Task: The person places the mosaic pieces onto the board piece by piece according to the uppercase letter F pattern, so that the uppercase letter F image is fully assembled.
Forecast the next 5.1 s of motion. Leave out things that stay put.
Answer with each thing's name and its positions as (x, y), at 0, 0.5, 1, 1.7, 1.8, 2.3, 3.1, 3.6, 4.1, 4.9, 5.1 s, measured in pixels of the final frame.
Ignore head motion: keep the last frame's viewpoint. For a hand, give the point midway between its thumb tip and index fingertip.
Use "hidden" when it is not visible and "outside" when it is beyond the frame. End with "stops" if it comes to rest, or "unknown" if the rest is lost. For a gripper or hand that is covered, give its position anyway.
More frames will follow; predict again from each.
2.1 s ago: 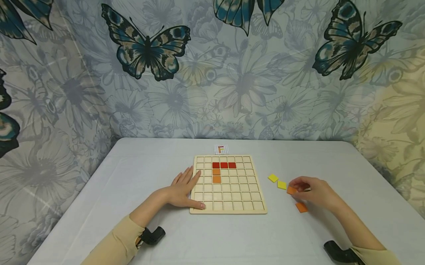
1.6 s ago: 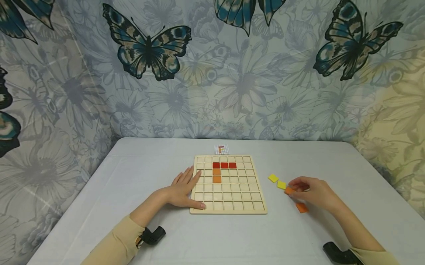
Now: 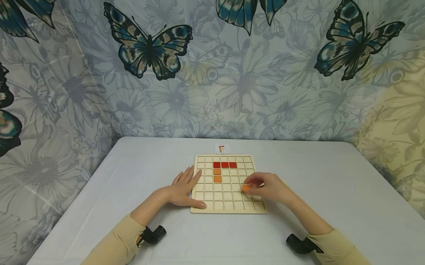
orange square tile: (246, 188) (234, 190) (223, 188) (219, 187) stops
orange square tile: (302, 208) (302, 208) (302, 208) (302, 208) (302, 208) (302, 208) (302, 208) (302, 208) (302, 208) (295, 206) (290, 205)
right hand: (253, 189) (240, 191) (229, 190) (224, 189) (224, 189) (230, 188) (258, 188) (278, 191) (297, 202) (299, 208) (295, 207)

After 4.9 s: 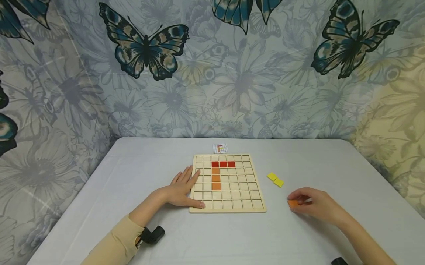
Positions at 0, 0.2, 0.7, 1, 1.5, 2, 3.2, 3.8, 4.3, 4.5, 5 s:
orange square tile: (293, 204) (287, 203) (284, 202) (282, 201) (272, 195) (258, 194) (227, 196) (218, 195) stops
right hand: (297, 206) (293, 206) (290, 205) (289, 203) (278, 196) (264, 195) (235, 199) (225, 197) (224, 197) (224, 197) (241, 188)

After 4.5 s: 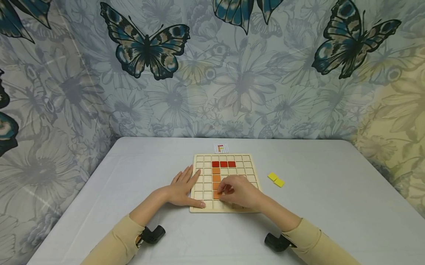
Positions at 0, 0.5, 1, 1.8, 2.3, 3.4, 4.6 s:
yellow square tile: (272, 177) (272, 177) (272, 177) (273, 177) (272, 178) (269, 177) (242, 178)
right hand: (225, 197) (242, 188) (262, 180) (277, 180) (278, 180) (277, 178) (250, 179)

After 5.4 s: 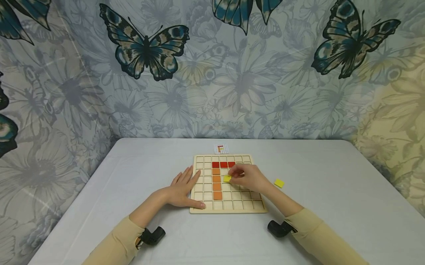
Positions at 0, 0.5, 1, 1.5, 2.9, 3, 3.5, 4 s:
yellow square tile: (279, 183) (279, 183) (279, 183) hidden (276, 183) (275, 183) (263, 180) (251, 180)
right hand: (236, 180) (234, 179) (241, 178) (263, 177) (281, 183) (281, 183) (269, 180) (257, 180)

